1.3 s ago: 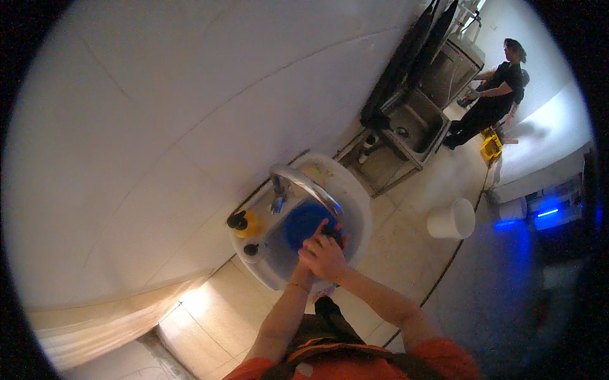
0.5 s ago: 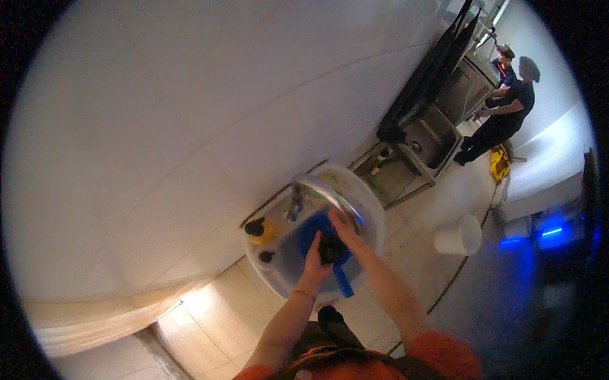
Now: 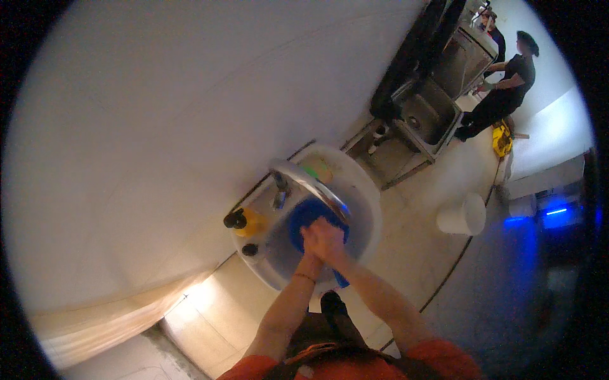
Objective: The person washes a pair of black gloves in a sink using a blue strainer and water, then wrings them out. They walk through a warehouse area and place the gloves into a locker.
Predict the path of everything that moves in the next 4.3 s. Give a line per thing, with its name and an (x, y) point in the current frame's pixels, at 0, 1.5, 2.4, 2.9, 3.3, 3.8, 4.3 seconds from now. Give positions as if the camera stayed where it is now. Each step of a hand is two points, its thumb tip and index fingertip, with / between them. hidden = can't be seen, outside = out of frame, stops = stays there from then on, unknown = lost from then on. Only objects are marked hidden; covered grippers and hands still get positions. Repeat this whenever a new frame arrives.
pair of black gloves: hidden (371, 234) (362, 247) (427, 255) (437, 261) (458, 252) (524, 260)
left hand: (316, 226)/(327, 224) (348, 233)/(356, 230) (340, 274)/(339, 239) (376, 272)/(383, 242) (410, 273)/(417, 239) (425, 259)/(428, 239) (447, 249)/(446, 231)
right hand: (306, 234)/(310, 230) (393, 201)/(385, 215) (438, 226)/(438, 220) (502, 219)/(494, 213) (481, 245)/(479, 234) (516, 226)/(517, 223) (563, 232)/(560, 227)

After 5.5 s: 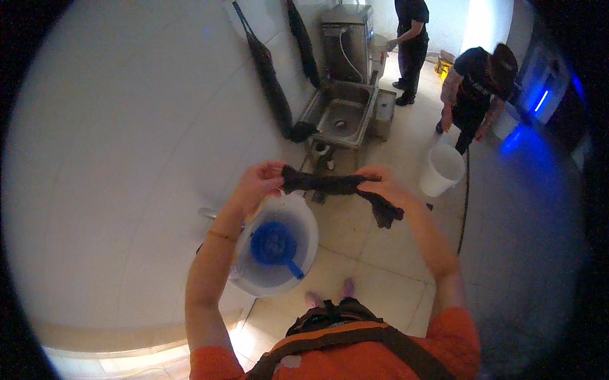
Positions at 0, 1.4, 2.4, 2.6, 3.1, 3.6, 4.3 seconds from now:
pair of black gloves: (333, 184) (324, 176) (276, 241) (280, 244) hidden hidden (267, 250)
left hand: (282, 181)/(287, 170) (300, 173)/(305, 163) (257, 239)/(267, 232) (265, 243)/(272, 241) (267, 243)/(271, 239) (262, 245)/(270, 242) (263, 248)/(268, 243)
right hand: (359, 190)/(353, 179) (328, 149)/(325, 151) (307, 231)/(309, 219) (283, 224)/(283, 222) (264, 243)/(269, 243) (262, 247)/(264, 242) (258, 260)/(258, 252)

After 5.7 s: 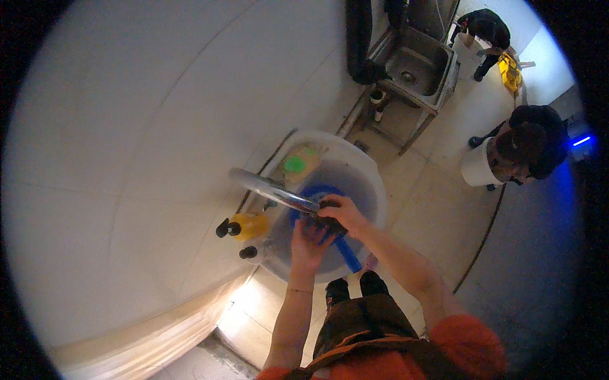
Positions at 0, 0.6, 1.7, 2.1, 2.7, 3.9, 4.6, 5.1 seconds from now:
pair of black gloves: (325, 220) hidden (318, 223) (312, 238) (302, 242) (309, 228) (313, 227) (315, 226)
left hand: (297, 222)/(313, 217) (309, 218)/(319, 211) (297, 210)/(311, 204) (308, 218)/(322, 210) (306, 225)/(313, 216) (301, 216)/(311, 211) (307, 224)/(317, 213) (297, 212)/(307, 205)
right hand: (320, 212)/(318, 208) (308, 227)/(309, 222) (318, 227)/(323, 220) (302, 233)/(308, 227) (293, 231)/(296, 224) (302, 253)/(300, 246) (303, 231)/(310, 228) (318, 206)/(317, 198)

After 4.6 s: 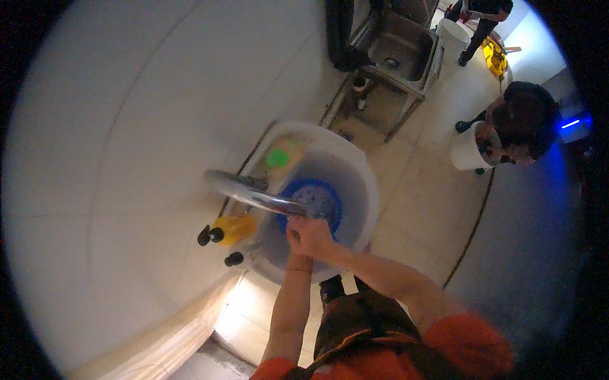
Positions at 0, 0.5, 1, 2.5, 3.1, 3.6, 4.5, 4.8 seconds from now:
pair of black gloves: (300, 223) (303, 222) (311, 227) hidden (304, 225) (299, 230) (289, 238) (290, 234)
left hand: (294, 220)/(304, 207) (282, 208)/(292, 200) (292, 214)/(307, 206) (300, 222)/(306, 214) (299, 217)/(304, 209) (289, 211)/(299, 204) (289, 219)/(300, 212) (288, 211)/(299, 207)
right hand: (291, 228)/(297, 224) (305, 200)/(303, 192) (302, 214)/(293, 199) (296, 215)/(297, 212) (297, 212)/(298, 206) (280, 240)/(286, 231) (287, 259)/(286, 247) (285, 231)/(290, 224)

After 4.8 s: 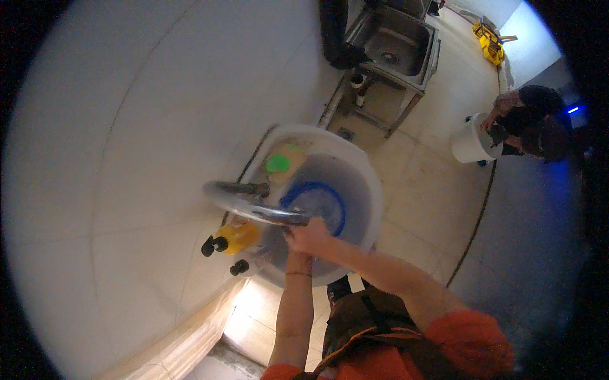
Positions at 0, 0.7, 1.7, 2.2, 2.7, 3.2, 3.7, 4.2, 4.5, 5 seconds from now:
pair of black gloves: (296, 239) (298, 230) (317, 228) (315, 227) (313, 225) (307, 227) (308, 225) (308, 223) (306, 219) (316, 220)
left hand: (294, 215)/(304, 210) (292, 218)/(304, 211) (301, 217)/(304, 211) (293, 226)/(304, 218) (305, 215)/(303, 209) (300, 222)/(309, 213) (298, 213)/(306, 206) (318, 229)/(298, 210) (319, 225)/(311, 211) (299, 212)/(306, 204)
right hand: (292, 237)/(296, 229) (298, 236)/(296, 225) (317, 218)/(314, 205) (287, 250)/(292, 246) (312, 213)/(309, 204) (304, 263)/(295, 255) (288, 223)/(289, 213) (319, 214)/(313, 202) (308, 215)/(308, 205) (305, 225)/(305, 210)

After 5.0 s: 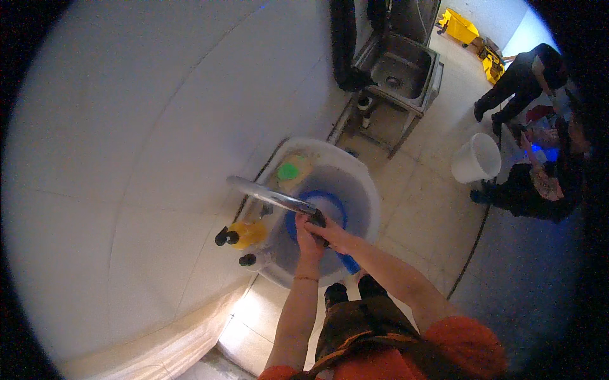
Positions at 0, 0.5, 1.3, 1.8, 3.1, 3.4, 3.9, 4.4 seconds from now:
pair of black gloves: (318, 224) (315, 230) (314, 239) (314, 243) (365, 217) (385, 195) (366, 194) (361, 194)
blue plastic scoop with handle: (317, 218) (317, 218) (317, 218) (319, 219) (413, 199) (434, 205) (418, 199) (409, 189)
left hand: (303, 216)/(309, 210) (306, 223)/(313, 196) (310, 210)/(313, 214) (283, 223)/(292, 228) (340, 191)/(348, 198) (360, 166)/(367, 173) (340, 166)/(348, 172) (335, 166)/(343, 172)
right hand: (308, 226)/(309, 215) (310, 232)/(310, 240) (305, 244)/(306, 232) (337, 253)/(348, 238) (430, 240)/(430, 229) (445, 244)/(447, 235) (432, 236)/(436, 233) (423, 231)/(428, 226)

